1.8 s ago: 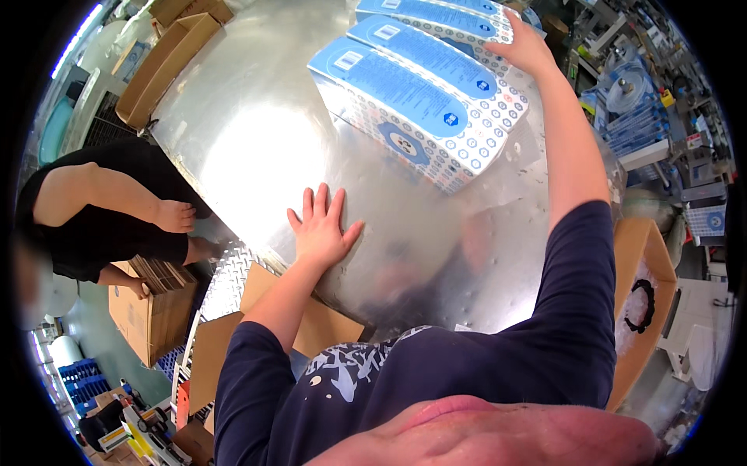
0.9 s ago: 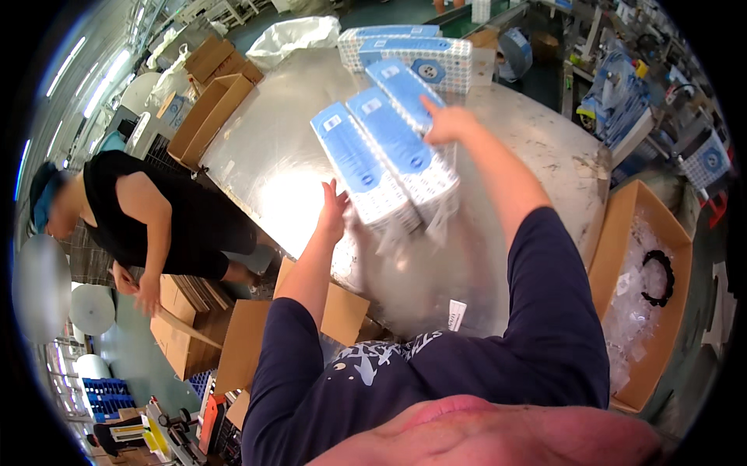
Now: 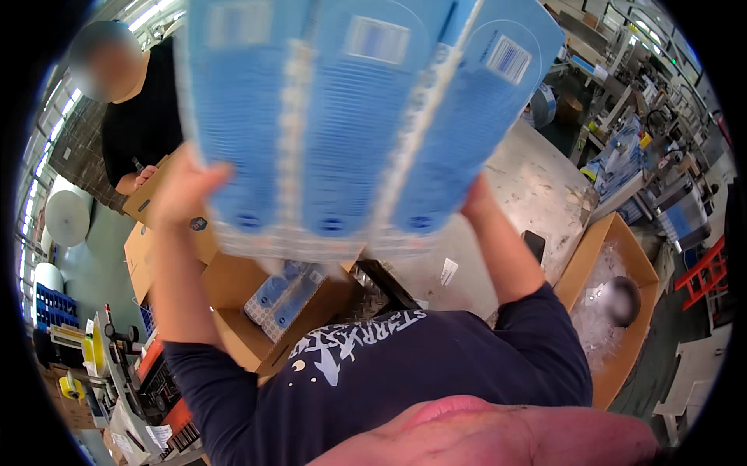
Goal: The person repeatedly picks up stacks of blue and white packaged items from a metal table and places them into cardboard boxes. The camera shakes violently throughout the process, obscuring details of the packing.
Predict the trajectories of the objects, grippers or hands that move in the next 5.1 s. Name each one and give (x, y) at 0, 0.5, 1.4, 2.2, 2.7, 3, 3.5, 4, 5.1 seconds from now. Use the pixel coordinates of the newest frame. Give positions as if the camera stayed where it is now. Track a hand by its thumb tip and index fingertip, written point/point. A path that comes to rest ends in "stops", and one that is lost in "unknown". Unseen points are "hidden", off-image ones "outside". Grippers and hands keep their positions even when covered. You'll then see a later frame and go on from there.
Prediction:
three blue and white tissue packs: (356, 128) (269, 290) (286, 318) (277, 317) hidden hidden hidden hidden hidden
brown cardboard box: (271, 305) (271, 305) (294, 311) (292, 320) (241, 318) (185, 349) (165, 364) (165, 376) hidden
brown cardboard box: hidden hidden outside outside outside outside outside outside (257, 366)
left hand: (226, 172)/(235, 137) (240, 292)/(229, 266) (216, 345)/(213, 333) (263, 347)/(239, 318) (193, 313)/(187, 305) (172, 345)/(158, 339) (175, 373)/(162, 369) (291, 434)/(277, 428) (165, 317)/(141, 311)
right hand: (441, 169)/(419, 163) (331, 233)/(333, 228) (332, 257)/(334, 230) (298, 281)/(304, 276) (253, 303)/(264, 281) (184, 323)/(187, 303) (156, 339)/(160, 324) (346, 365)/(346, 360) (290, 381)/(267, 362)

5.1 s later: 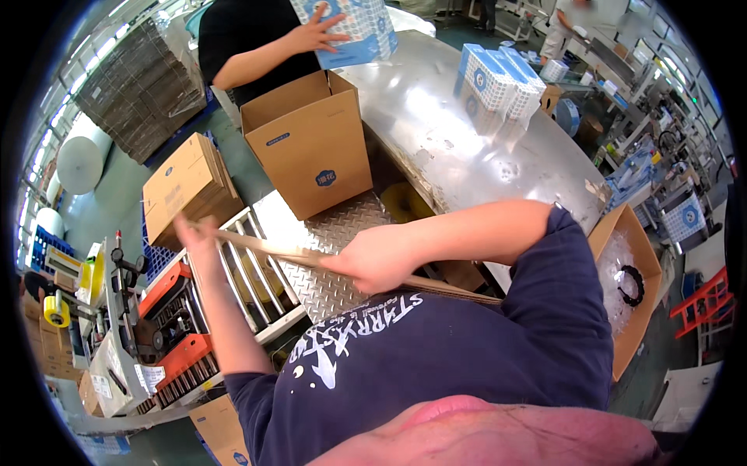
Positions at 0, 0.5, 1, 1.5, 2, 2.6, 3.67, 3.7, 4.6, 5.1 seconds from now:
brown cardboard box: (327, 263) (283, 211) (272, 205) (298, 212) (293, 242) (283, 219) (356, 218) (327, 218) stops
three blue and white tissue packs: (500, 82) (500, 82) (500, 82) (500, 82) (500, 82) (500, 82) (500, 82) (500, 82) (477, 89) (474, 82)
left hand: (210, 220)/(181, 211) (217, 223)/(208, 178) (188, 231)/(175, 220) (262, 280)/(272, 263) (252, 262)/(230, 231) (191, 276)/(192, 266) (317, 265)/(297, 256) (321, 266)/(300, 255) (431, 159)/(430, 143) (434, 157)/(432, 141)
right hand: (367, 277)/(338, 260) (371, 181)/(348, 154) (351, 184)/(341, 176) (313, 211)/(295, 190) (295, 188)/(295, 165) (359, 170)/(350, 184) (416, 176)/(410, 165) (422, 161)/(416, 151) (524, 92)/(537, 85) (497, 86)/(515, 83)

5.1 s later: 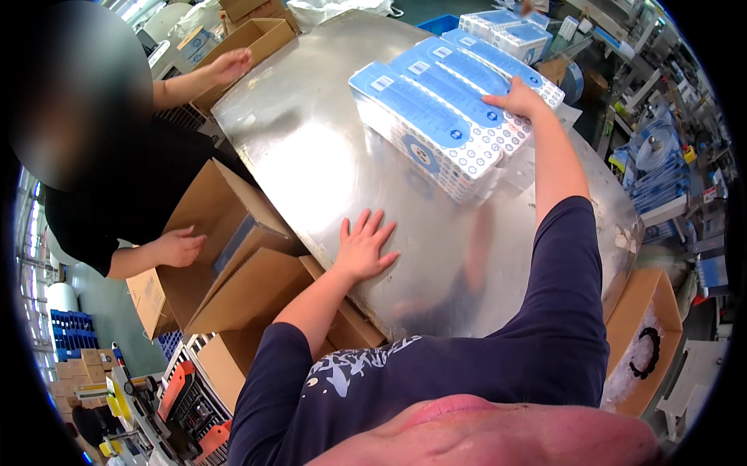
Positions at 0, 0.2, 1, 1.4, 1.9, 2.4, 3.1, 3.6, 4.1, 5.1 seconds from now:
three blue and white tissue packs: (444, 111) (428, 141) (432, 363) (297, 450) (287, 403) (305, 373) (315, 353) (318, 366) stops
small clear plastic packet: hidden hidden hidden hidden hidden hidden hidden (624, 351) (289, 371) hidden
left hand: (394, 254)/(390, 223) (383, 218)/(377, 198) (377, 312)/(377, 260) (317, 381)/(313, 352) (268, 376)/(279, 345) (287, 367)/(268, 338) (328, 365)/(314, 321) (318, 340)/(319, 328) (248, 361)/(277, 346) unknown
right hand: (485, 101)/(514, 84) (472, 116)/(496, 98) (524, 285)/(515, 242) (447, 353)/(449, 323) (449, 359)/(443, 334) (589, 368)/(594, 369) (574, 381)/(578, 378) (609, 353)/(624, 334) (291, 366)/(287, 334) (550, 143)/(554, 138)

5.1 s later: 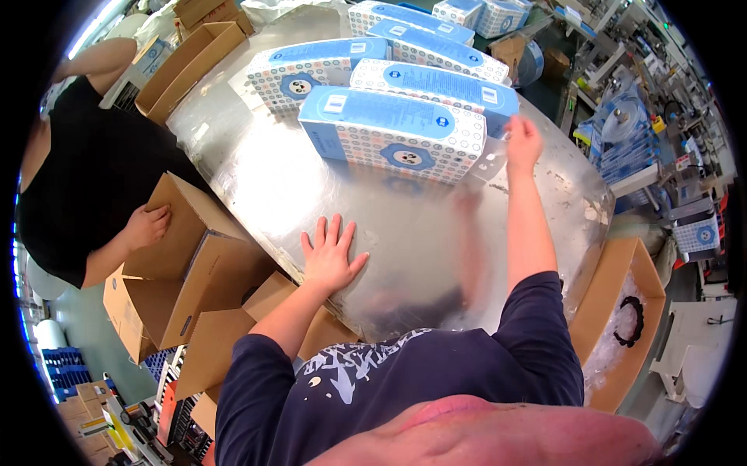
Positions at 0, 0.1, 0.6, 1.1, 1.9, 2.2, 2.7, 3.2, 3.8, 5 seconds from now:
brown cardboard box: (257, 344) (257, 344) (257, 344) (257, 344) (257, 344) (257, 344) (257, 344) (257, 344) (259, 408) (189, 435)
three blue and white tissue packs: (414, 105) (414, 105) (399, 117) (385, 152) (364, 275) (182, 411) (259, 395) (275, 385) (268, 400) hidden
right hand: (511, 116)/(516, 111) (518, 105)/(525, 101) (457, 84)/(467, 48) (431, 141)/(440, 96) (532, 206)/(465, 189) (338, 360)/(301, 324) (303, 371)/(305, 346) (320, 373)/(294, 337) (296, 399)/(270, 380) (193, 379)/(191, 364)

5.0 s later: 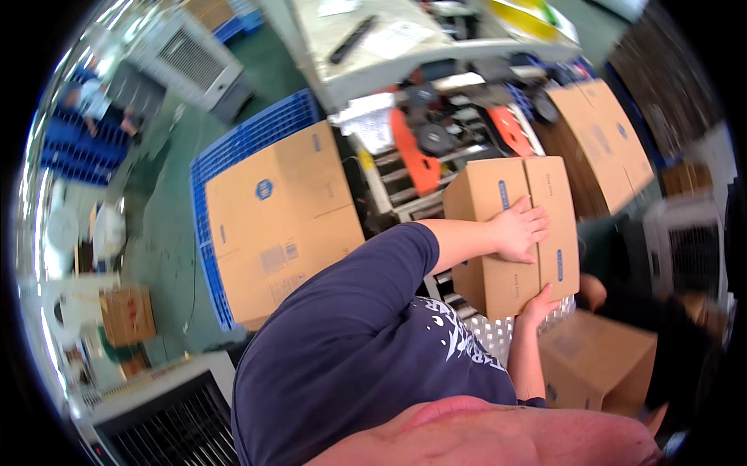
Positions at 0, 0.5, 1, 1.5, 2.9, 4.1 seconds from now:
brown cardboard box: (516, 235) (495, 151) (444, 137) (444, 137) hidden hidden
brown cardboard box: (284, 221) (284, 221) (274, 235) (258, 275) outside outside
left hand: (531, 257)/(546, 227) (524, 165)/(525, 135) (364, 300)/(383, 273) (336, 292)/(343, 276) (546, 426)/(549, 414) outside/(469, 464)
right hand: (552, 285)/(560, 285) (551, 178)/(564, 183) (466, 301)/(466, 302) (460, 360)/(465, 352) outside (500, 458)/(519, 449)

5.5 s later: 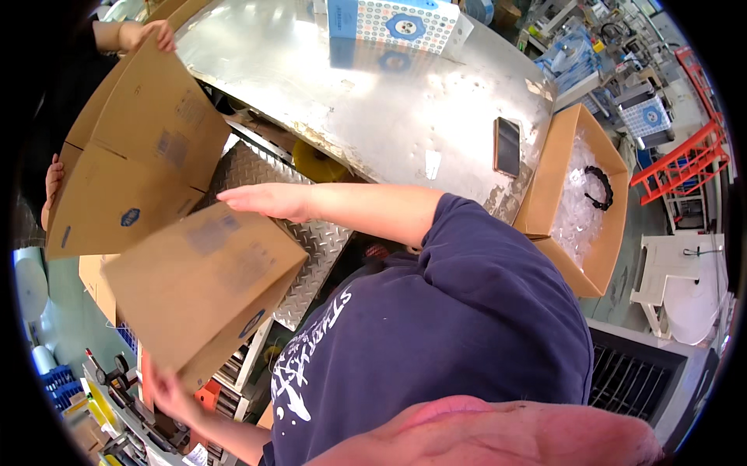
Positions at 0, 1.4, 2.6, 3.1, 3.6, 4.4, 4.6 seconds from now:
brown cardboard box: (208, 285) (246, 222) (246, 222) (246, 222) (252, 282) (268, 242) (268, 242)
three blue and white tissue packs: (391, 23) (384, 1) (431, 76) (362, 57) (169, 192) (267, 258) (265, 262)
left hand: (170, 373)/(156, 355) (339, 99)/(331, 80) (366, 122)/(364, 118) (330, 174)/(330, 147) (106, 267)/(98, 227) (275, 280)/(266, 251) (284, 270)/(277, 249)
right hand: (236, 200)/(221, 193) outside (468, 100)/(460, 104) (438, 130)/(431, 96) (353, 276)/(318, 254) (541, 226)/(549, 227) (541, 225)/(542, 227)

